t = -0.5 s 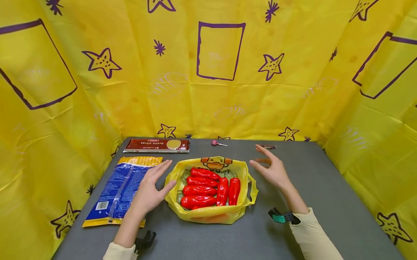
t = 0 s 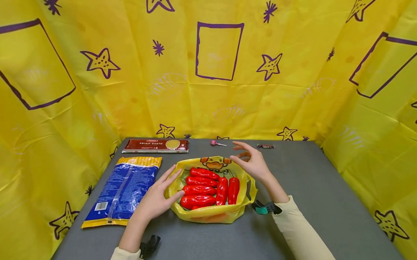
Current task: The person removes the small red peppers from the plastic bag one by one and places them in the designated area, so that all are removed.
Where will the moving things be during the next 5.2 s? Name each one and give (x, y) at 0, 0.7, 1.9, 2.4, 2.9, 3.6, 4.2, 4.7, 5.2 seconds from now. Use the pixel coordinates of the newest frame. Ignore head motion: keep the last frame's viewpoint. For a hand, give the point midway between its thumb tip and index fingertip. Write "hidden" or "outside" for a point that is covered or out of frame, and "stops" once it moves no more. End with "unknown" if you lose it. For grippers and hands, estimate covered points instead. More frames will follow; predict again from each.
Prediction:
small red pepper: (205, 174) (205, 174) (202, 173) (202, 173) (203, 173) (209, 173) (214, 173) (228, 165) (251, 160)
right hand: (230, 150) (200, 162) (193, 172) (194, 173) (194, 173) (199, 171) (206, 169) (220, 158) (248, 151)

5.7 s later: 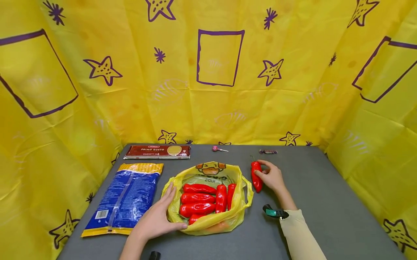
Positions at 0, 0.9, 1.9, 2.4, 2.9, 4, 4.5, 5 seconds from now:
right hand: (256, 167) (253, 166) (254, 164) (258, 155) (236, 157) (194, 173) (189, 183) (187, 188)

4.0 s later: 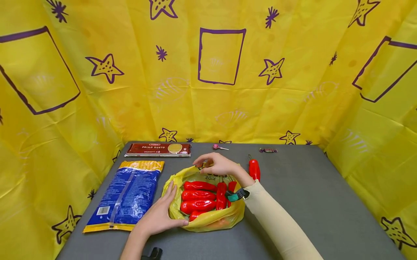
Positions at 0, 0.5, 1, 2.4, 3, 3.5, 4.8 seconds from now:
small red pepper: (199, 186) (199, 186) (200, 186) (203, 186) (209, 185) (214, 183) (233, 181)
right hand: (194, 171) (190, 180) (187, 185) (190, 185) (196, 184) (201, 181) (224, 173)

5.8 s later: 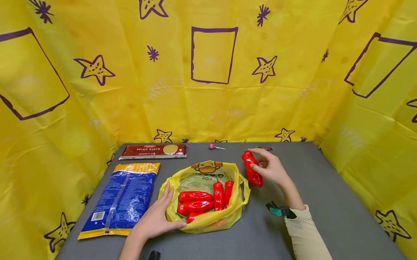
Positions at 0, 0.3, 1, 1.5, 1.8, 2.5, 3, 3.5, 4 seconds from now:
small red pepper: (252, 168) (262, 166) (272, 172) stops
right hand: (247, 159) (258, 157) (271, 162) (269, 162) (268, 161) (269, 161) (271, 157) (257, 152) (235, 158)

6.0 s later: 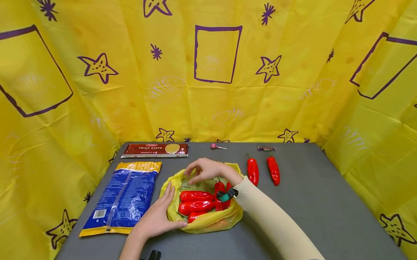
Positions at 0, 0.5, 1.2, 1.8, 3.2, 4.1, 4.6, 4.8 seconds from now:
small red pepper: (197, 196) (197, 196) (197, 196) (198, 195) (224, 184) (246, 179) (273, 168) (285, 168)
right hand: (184, 181) (182, 197) (182, 197) (184, 195) (213, 178) (240, 169) (269, 157) (282, 156)

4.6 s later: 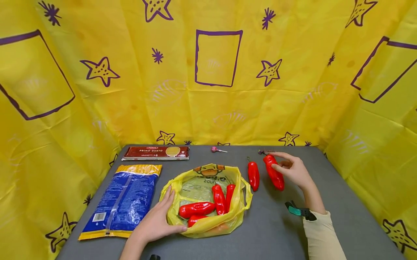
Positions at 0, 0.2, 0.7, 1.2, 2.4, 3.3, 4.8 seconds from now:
small red pepper: (274, 172) (286, 171) (295, 175) stops
right hand: (270, 160) (283, 159) (295, 164) (297, 165) (297, 165) (298, 159) (210, 161)

